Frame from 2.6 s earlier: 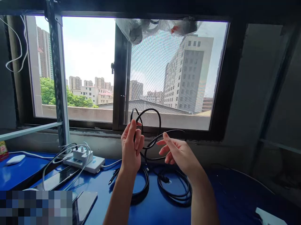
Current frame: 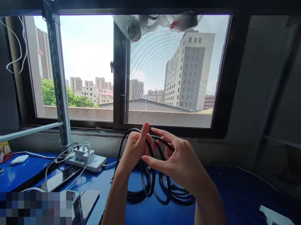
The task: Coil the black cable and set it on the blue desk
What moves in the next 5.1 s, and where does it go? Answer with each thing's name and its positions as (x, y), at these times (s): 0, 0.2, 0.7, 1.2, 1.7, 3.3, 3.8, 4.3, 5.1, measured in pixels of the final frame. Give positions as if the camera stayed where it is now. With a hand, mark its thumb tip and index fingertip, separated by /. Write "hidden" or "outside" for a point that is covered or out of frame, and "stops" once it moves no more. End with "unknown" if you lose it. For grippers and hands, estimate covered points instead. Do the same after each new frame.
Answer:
black HDMI cable: (150, 159) (153, 156) (168, 148) (166, 137) (165, 139) (178, 139) (172, 139) (162, 132) (160, 143)
left hand: (152, 121)/(154, 146) (149, 121)/(149, 153) (154, 128)/(152, 130) (153, 130)/(147, 127) (151, 127)/(141, 147) (175, 143)/(176, 159) (168, 141)/(174, 149) (147, 124)/(149, 132) (158, 129)/(153, 135)
right hand: (143, 155)/(149, 129) (149, 147)/(147, 131) (168, 129)/(167, 123) (173, 127)/(175, 115) (173, 128)/(184, 112) (180, 122)/(182, 116) (171, 125)/(172, 119) (176, 121)/(176, 118) (169, 125)/(167, 124)

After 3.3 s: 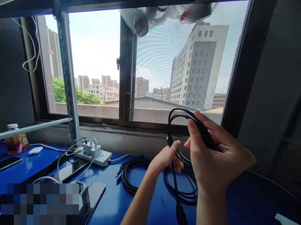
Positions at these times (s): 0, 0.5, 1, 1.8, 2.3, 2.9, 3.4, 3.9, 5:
black HDMI cable: (186, 137) (179, 137) (169, 129) (167, 141) (167, 141) (165, 140) (161, 140) (159, 139) (157, 141)
left hand: (182, 142)/(183, 158) (175, 139)/(181, 148) (153, 121)/(155, 129) (165, 126)/(159, 132) (157, 119)/(155, 134) (165, 123)/(152, 138) (161, 122)/(150, 137) (153, 119)/(143, 136) (149, 119)/(137, 138)
right hand: (190, 119)/(193, 113) (180, 122)/(181, 116) (185, 118)/(184, 115) (177, 123)/(174, 122) (179, 122)/(182, 120) (178, 124)/(176, 117) (174, 125)/(172, 120) (167, 126)/(170, 134) (160, 131)/(162, 119)

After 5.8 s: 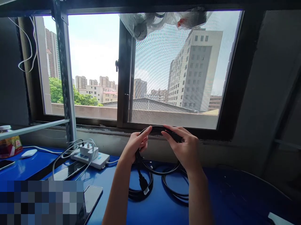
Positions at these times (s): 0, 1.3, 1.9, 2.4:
black HDMI cable: (158, 149) (137, 176) stops
left hand: (153, 126)/(141, 143) (129, 167)/(129, 163) (130, 169)/(129, 165) (130, 150)/(130, 149)
right hand: (161, 131)/(161, 126) (146, 163)/(147, 164) (146, 162)/(147, 162) (150, 154)/(151, 155)

